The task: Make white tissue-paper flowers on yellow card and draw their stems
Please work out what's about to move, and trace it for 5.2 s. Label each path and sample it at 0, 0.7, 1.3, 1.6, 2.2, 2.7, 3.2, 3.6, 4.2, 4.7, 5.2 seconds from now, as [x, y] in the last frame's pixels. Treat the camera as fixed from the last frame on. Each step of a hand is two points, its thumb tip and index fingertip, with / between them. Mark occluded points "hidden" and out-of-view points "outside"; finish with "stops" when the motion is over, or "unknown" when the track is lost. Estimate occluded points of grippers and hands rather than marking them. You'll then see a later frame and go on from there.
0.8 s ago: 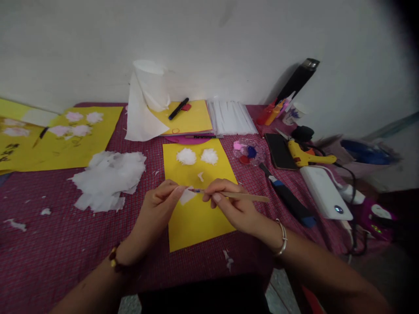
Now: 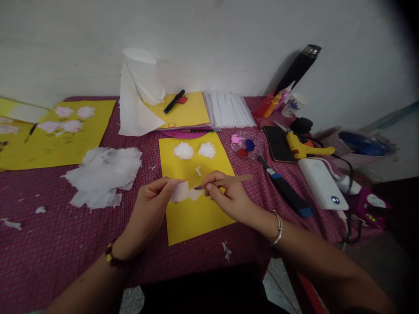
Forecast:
thin wooden paintbrush: [224, 182] [220, 188] [223, 186] [227, 185] [225, 184] [224, 181] [224, 184] [223, 183] [224, 181] [228, 182] [222, 195]
small white tissue square: [179, 191] [181, 190] [185, 187] [185, 186] [186, 183] [184, 185] [186, 186] [184, 185] [185, 188] [193, 189] [185, 187]
left hand: [180, 182]/[185, 186] [174, 181]/[180, 176] [175, 177]/[179, 181] [184, 189]/[182, 175] [186, 187]/[182, 175] [177, 180]/[178, 180] [185, 184]/[179, 184] [179, 180]/[178, 181] [186, 184]/[181, 180] [194, 193]/[193, 187] [183, 185]/[190, 181]
right hand: [207, 187]/[202, 190] [202, 191]/[195, 190] [204, 189]/[198, 186] [207, 187]/[201, 185] [208, 187]/[201, 185] [206, 184]/[203, 182] [204, 187]/[200, 185] [205, 187]/[201, 185] [206, 185]/[203, 183] [209, 184]/[200, 184] [202, 195]/[193, 194]

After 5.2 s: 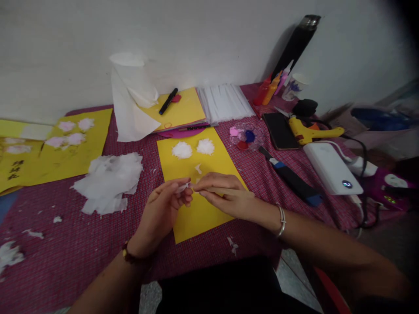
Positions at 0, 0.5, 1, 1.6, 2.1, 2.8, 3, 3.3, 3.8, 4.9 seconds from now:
thin wooden paintbrush: [221, 191] [224, 182] [224, 178] [227, 191] [223, 182] [156, 157] [159, 156] [167, 150] [167, 158] [170, 149]
small white tissue square: [184, 187] [181, 190] [194, 192] hidden hidden [179, 175] [181, 176] [191, 165] [195, 166] [196, 165]
left hand: [182, 185]/[188, 181] [183, 192]/[187, 188] [197, 195]/[205, 183] [203, 213]/[198, 230] [205, 204]/[207, 210] [179, 173]/[177, 182] [179, 172]/[177, 184] [187, 165]/[186, 171] [191, 166]/[189, 175] [193, 162]/[190, 165]
right hand: [201, 193]/[191, 193] [203, 192]/[197, 191] [201, 183]/[201, 183] [219, 211]/[214, 210] [206, 195]/[205, 200] [204, 178]/[195, 172] [205, 172]/[195, 167] [206, 169]/[195, 167] [207, 169]/[196, 166] [209, 168]/[199, 166]

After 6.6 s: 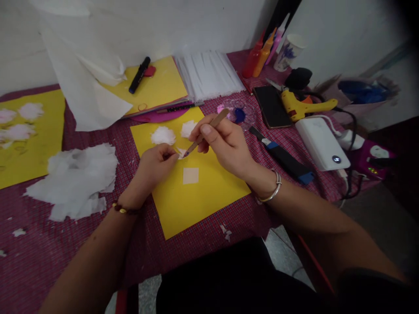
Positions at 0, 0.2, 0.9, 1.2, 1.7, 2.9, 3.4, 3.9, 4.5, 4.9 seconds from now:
thin wooden paintbrush: [206, 132] [200, 137] [217, 128] [218, 129] [204, 141] [204, 139] [205, 143] [205, 142] [215, 130] [209, 134]
small white tissue square: [191, 175] [191, 175] [191, 175] [177, 163] [173, 158] [165, 154] [175, 157] [175, 155] [194, 151] [187, 155]
left hand: [178, 156]/[176, 161] [175, 156]/[174, 157] [187, 178]/[183, 183] [181, 166]/[171, 164] [178, 166]/[180, 160] [167, 154]/[165, 158] [174, 163]/[174, 158] [171, 159]/[172, 156] [170, 160]/[173, 160] [174, 162]/[176, 162]
right hand: [201, 125]/[193, 138] [197, 127]/[193, 139] [219, 112]/[210, 124] [228, 110]/[215, 122] [209, 134]/[200, 139] [202, 140]/[200, 138] [205, 134]/[200, 138] [203, 133]/[206, 139] [214, 117]/[215, 128] [204, 126]/[207, 134]

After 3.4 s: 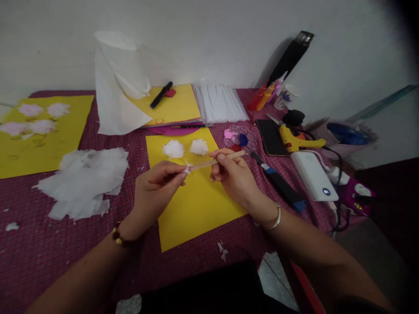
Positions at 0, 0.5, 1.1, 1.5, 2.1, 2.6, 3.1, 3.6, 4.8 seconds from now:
thin wooden paintbrush: [216, 161] [216, 161] [223, 151] [218, 154] [210, 163] [220, 158] [217, 163] [217, 163] [212, 173]
small white tissue square: [187, 170] [188, 169] [202, 167] [197, 169] [194, 169] hidden hidden hidden hidden
small white tissue square: hidden hidden hidden hidden hidden hidden [91, 210] [93, 209] [171, 180]
left hand: [186, 175]/[187, 171] [184, 171]/[185, 169] [179, 171]/[181, 172] [182, 174]/[183, 174] [181, 173]/[182, 175] [180, 174]/[184, 175] [109, 231]/[116, 218] [82, 209]/[87, 209] [171, 181]/[163, 183]
right hand: [218, 155]/[212, 156] [216, 153]/[217, 158] [224, 141]/[223, 149] [216, 147]/[216, 154] [200, 161]/[199, 165] [221, 147]/[221, 156] [215, 153]/[216, 161] [216, 154]/[216, 160] [213, 172]/[204, 175]

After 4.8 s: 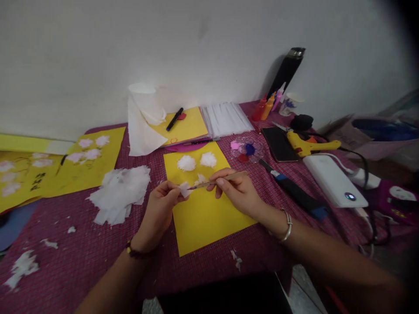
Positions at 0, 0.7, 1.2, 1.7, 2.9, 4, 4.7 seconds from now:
thin wooden paintbrush: [216, 181] [214, 182] [217, 180] [222, 176] [229, 161] [231, 163] [227, 165]
small white tissue square: [185, 189] [185, 190] [187, 192] [194, 192] [208, 177] hidden hidden
left hand: [184, 190]/[178, 192] [180, 188]/[178, 182] [187, 192]/[185, 190] [193, 194]/[191, 197] [197, 177]/[196, 179] [195, 172]/[196, 176] [139, 206]/[141, 205]
right hand: [217, 180]/[210, 183] [213, 182]/[207, 184] [212, 182]/[211, 181] [216, 179]/[213, 177] [219, 163]/[220, 168] [225, 159]/[226, 166] [220, 163]/[220, 170]

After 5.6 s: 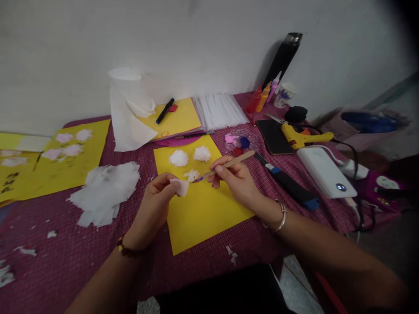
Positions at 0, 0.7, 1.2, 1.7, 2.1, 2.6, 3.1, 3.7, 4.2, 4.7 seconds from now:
thin wooden paintbrush: [224, 167] [218, 176] [219, 177] [217, 175] [213, 175] [225, 159] [230, 153] [217, 166] [211, 169] [229, 155]
small white tissue square: [180, 187] [188, 188] [187, 187] [189, 190] [186, 189] [202, 162] [209, 164] [198, 179] [193, 175] [195, 173]
left hand: [181, 183]/[178, 186] [186, 184]/[186, 187] [185, 186]/[183, 183] [190, 191]/[188, 191] [188, 190]/[188, 190] [204, 162]/[203, 159] [201, 179]/[196, 172] [193, 172]/[191, 175] [191, 163]/[189, 174] [182, 158]/[186, 164]
right hand: [215, 167]/[213, 169] [206, 180]/[202, 181] [205, 181]/[202, 180] [205, 181]/[200, 180] [206, 174]/[202, 177] [222, 152]/[219, 158] [225, 146]/[226, 156] [206, 170]/[206, 174] [202, 172]/[200, 178] [216, 156]/[216, 161]

